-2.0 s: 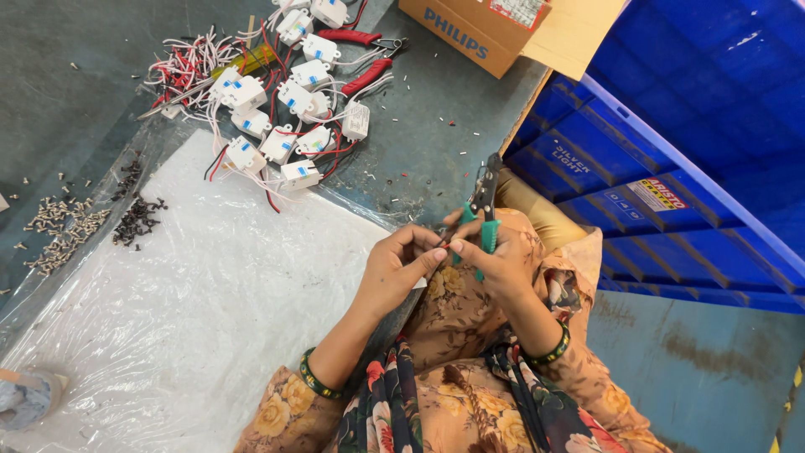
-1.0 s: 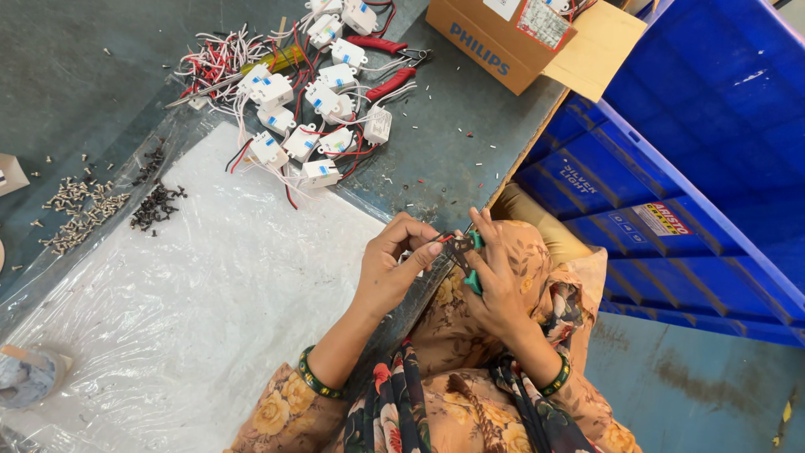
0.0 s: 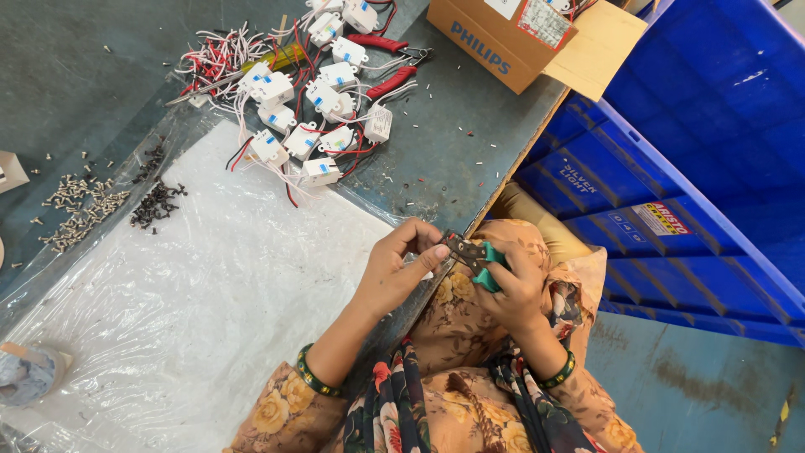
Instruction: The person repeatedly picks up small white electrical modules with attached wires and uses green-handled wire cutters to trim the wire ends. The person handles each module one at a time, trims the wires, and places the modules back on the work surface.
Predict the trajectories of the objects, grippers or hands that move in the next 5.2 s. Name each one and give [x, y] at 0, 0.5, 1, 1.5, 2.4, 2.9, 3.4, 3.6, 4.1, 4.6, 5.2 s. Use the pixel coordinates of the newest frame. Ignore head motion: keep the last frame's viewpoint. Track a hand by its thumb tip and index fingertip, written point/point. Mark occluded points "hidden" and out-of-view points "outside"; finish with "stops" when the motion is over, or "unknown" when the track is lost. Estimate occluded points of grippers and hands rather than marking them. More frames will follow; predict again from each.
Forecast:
green-handled wire cutters: [475, 258] [460, 269] [511, 233] [509, 227] [531, 240] [478, 237] [467, 246] [467, 247] [470, 253] [469, 255] [520, 238]
left hand: [446, 250]/[441, 248] [433, 242]/[440, 252] [440, 244]/[445, 252] [454, 258]/[453, 257] [427, 238]/[436, 241] [427, 235]/[432, 231] [431, 236]/[434, 233] [432, 237]/[433, 235] [433, 238]/[434, 237] [434, 238]/[436, 249] [419, 235]/[434, 253]
right hand: [471, 274]/[483, 262] [461, 297]/[435, 278] [483, 260]/[469, 244] [476, 251]/[472, 251] [504, 255]/[506, 258] [477, 264]/[476, 243] [476, 283]/[459, 246] [475, 283]/[459, 247] [455, 276]/[473, 254] [467, 273]/[478, 264] [519, 261]/[479, 238]

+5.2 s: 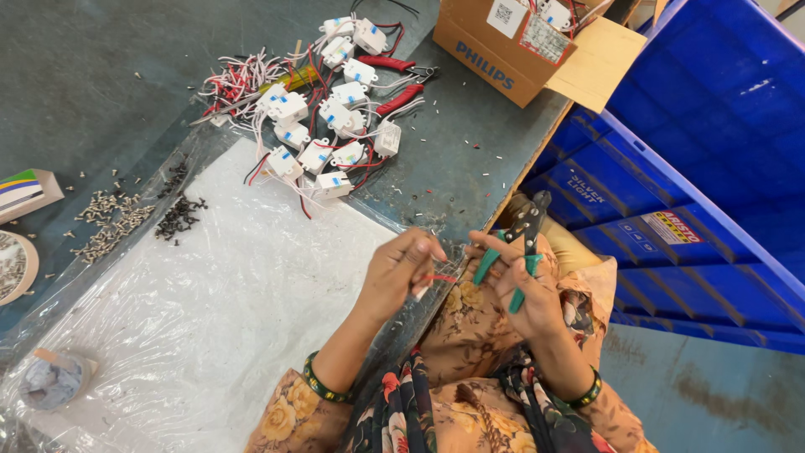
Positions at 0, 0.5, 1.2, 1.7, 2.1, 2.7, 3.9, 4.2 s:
green-handled wire cutters: [521, 242] [501, 250] [495, 263] [490, 262] [517, 266] [478, 263] [487, 270] [484, 273]
white wired electrical module: [420, 288] [404, 203] stops
white wired electrical module: [387, 138] [387, 138] [387, 138] [462, 267] [463, 277] [445, 257] [450, 264] [447, 265]
left hand: [420, 240]/[437, 257] [301, 183]/[311, 186] [406, 170]/[394, 157] [440, 244]/[436, 236] [438, 256]/[443, 248] [444, 260]/[446, 251] [451, 264]/[454, 256] [455, 267]/[443, 270]
right hand: [520, 263]/[481, 242] [494, 266]/[471, 262] [487, 275]/[468, 277] [479, 281]/[463, 282] [494, 279]/[488, 273] [486, 291]/[473, 264] [463, 287]/[495, 278] [475, 288]/[491, 279]

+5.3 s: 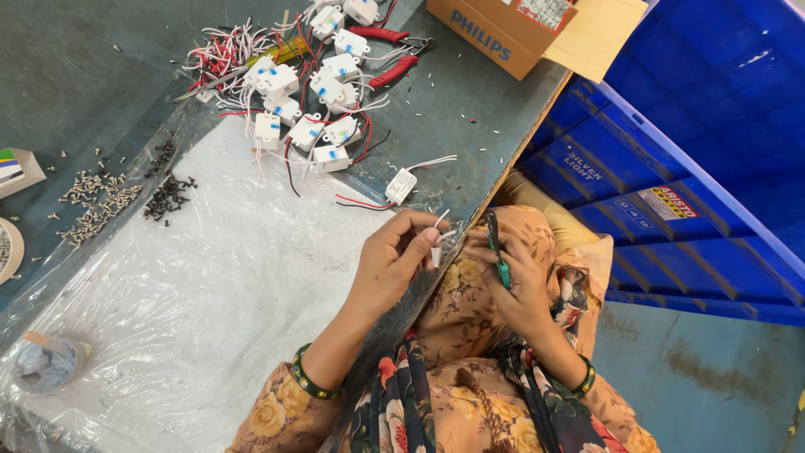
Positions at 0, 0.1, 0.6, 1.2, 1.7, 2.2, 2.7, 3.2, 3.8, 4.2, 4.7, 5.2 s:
green-handled wire cutters: [498, 249] [495, 257] [473, 248] [473, 250] [479, 254] [476, 268] [554, 232] [528, 232] [557, 245] [576, 300] [550, 263] [531, 251]
white wired electrical module: [401, 186] [401, 186] [401, 186] [401, 186] [401, 186] [401, 186] [401, 186] [401, 186] [401, 186] [401, 186] [415, 227] [428, 268]
white wired electrical module: [434, 253] [435, 257] [432, 263] [432, 264] [429, 268] [427, 272] [436, 257] [441, 253] [515, 182] hidden hidden hidden
left hand: [434, 231]/[444, 228] [436, 232]/[444, 232] [444, 240]/[447, 234] [444, 244]/[444, 235] [446, 245]/[443, 243] [435, 238]/[440, 245] [430, 230]/[445, 227] [438, 238]/[448, 231] [499, 152]/[514, 150] outside [417, 182]/[409, 163] [457, 240]/[451, 232]
right hand: [481, 265]/[469, 252] [485, 265]/[473, 249] [481, 287]/[463, 242] [461, 273]/[474, 253] [467, 268]/[489, 268] [491, 273]/[450, 268] [565, 242]/[529, 238] [516, 252]/[498, 246] [553, 254]/[538, 256] [575, 305]/[559, 302] [547, 278]/[533, 282] [514, 267]/[502, 268]

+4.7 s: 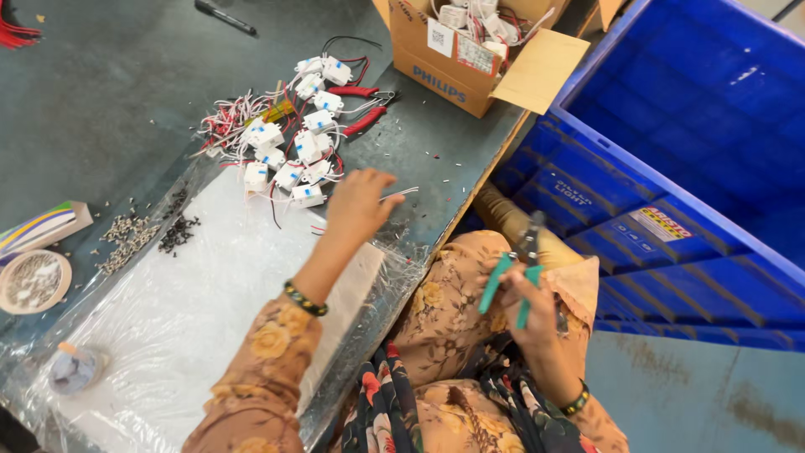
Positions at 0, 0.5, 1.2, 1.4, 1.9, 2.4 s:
green-handled wire cutters: [521, 264] [502, 254] [466, 230] [452, 248] [443, 250] [444, 253]
white wired electrical module: [384, 232] [397, 265] [393, 285] [376, 279] [362, 252] [363, 252]
left hand: [398, 199]/[390, 184] [429, 245]/[425, 239] [423, 260]/[423, 260] [408, 252]/[409, 251] [404, 246]/[406, 243] [407, 246]/[406, 243]
right hand: [518, 278]/[507, 283] [486, 270]/[478, 272] [444, 250]/[442, 251] [439, 263]/[436, 254] [453, 270]/[443, 250] [457, 272]/[447, 249]

